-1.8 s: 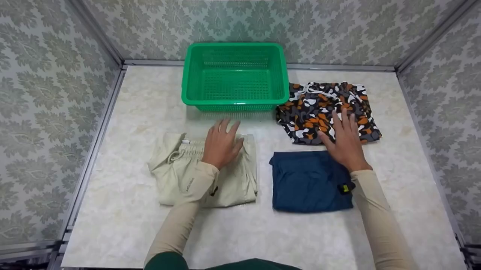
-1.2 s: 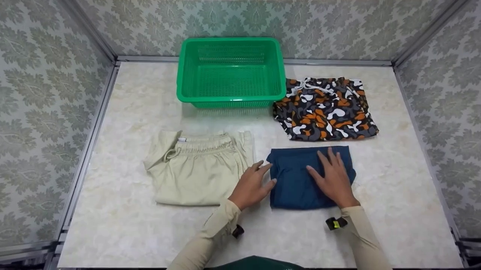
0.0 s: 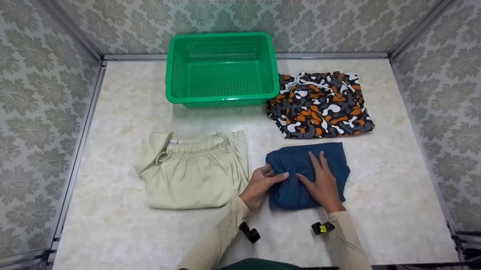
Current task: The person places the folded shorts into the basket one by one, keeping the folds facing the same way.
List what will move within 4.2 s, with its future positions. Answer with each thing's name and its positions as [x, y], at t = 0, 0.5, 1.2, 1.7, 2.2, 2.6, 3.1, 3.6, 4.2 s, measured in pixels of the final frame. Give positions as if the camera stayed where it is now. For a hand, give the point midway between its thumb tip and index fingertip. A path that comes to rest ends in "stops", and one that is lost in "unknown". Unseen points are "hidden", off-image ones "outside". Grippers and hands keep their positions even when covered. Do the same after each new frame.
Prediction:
folded dark blue shorts: [307, 175] [300, 172] [285, 171] [281, 172] [281, 173] [279, 163] [260, 114] [238, 77] [225, 71]
left hand: [274, 166] [267, 158] [253, 156] [252, 159] [249, 161] [246, 152] [221, 102] [211, 70] [199, 68]

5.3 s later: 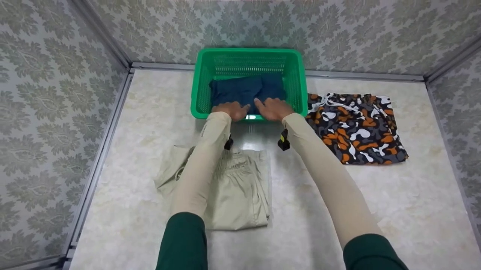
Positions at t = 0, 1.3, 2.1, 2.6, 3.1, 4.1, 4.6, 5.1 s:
folded dark blue shorts: [247, 90] [252, 109] stops
folded beige shorts: [218, 190] [216, 189] [244, 189] [256, 189] [269, 191] [284, 197] [287, 197] [291, 198]
left hand: [240, 106] [244, 187] [280, 195] [293, 196] [303, 204] [260, 175] [236, 178] [249, 178]
right hand: [256, 107] [299, 169] [309, 188] [305, 186] [292, 183] [310, 188] [314, 185] [322, 187]

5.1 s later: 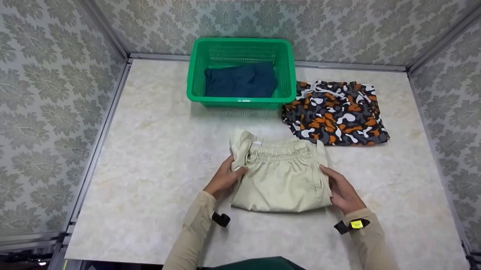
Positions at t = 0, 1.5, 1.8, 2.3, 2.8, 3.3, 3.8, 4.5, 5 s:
folded beige shorts: [280, 173] [275, 135] [270, 109] [254, 77] [249, 72] [245, 74] stops
left hand: [242, 157] [227, 127] [222, 99] [213, 65] [212, 60] [209, 67] [232, 88] [230, 87] [235, 116]
right hand: [310, 164] [309, 130] [301, 101] [284, 69] [277, 64] [272, 70] [253, 92] [251, 91] [299, 109]

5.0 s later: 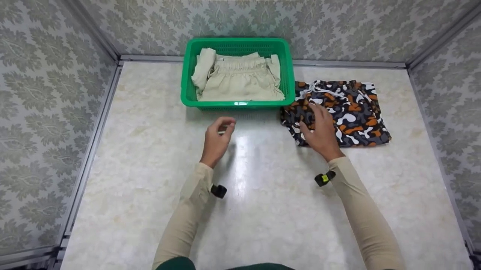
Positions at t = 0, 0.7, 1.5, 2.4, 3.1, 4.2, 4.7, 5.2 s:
folded orange camouflage shorts: [336, 113] [334, 120] [325, 146] [300, 155] [277, 161] [279, 162] [282, 162] [275, 127]
left hand: [232, 121] [249, 155] [273, 147] [258, 158] [234, 161] [235, 161] [238, 161] [226, 126]
right hand: [299, 112] [301, 147] [291, 173] [273, 184] [323, 154] [310, 154] [317, 150] [317, 117]

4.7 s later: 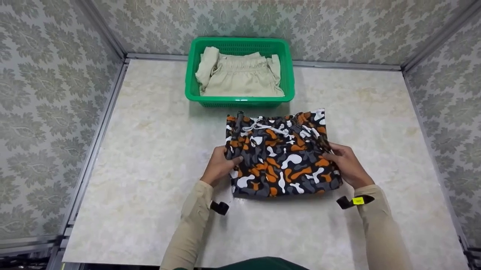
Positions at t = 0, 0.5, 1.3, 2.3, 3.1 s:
folded orange camouflage shorts: [281, 155] [275, 120] [247, 74] [241, 70] hidden
left hand: [238, 154] [228, 119] [204, 60] [231, 82] unknown
right hand: [315, 145] [314, 112] [282, 64] [256, 83] unknown

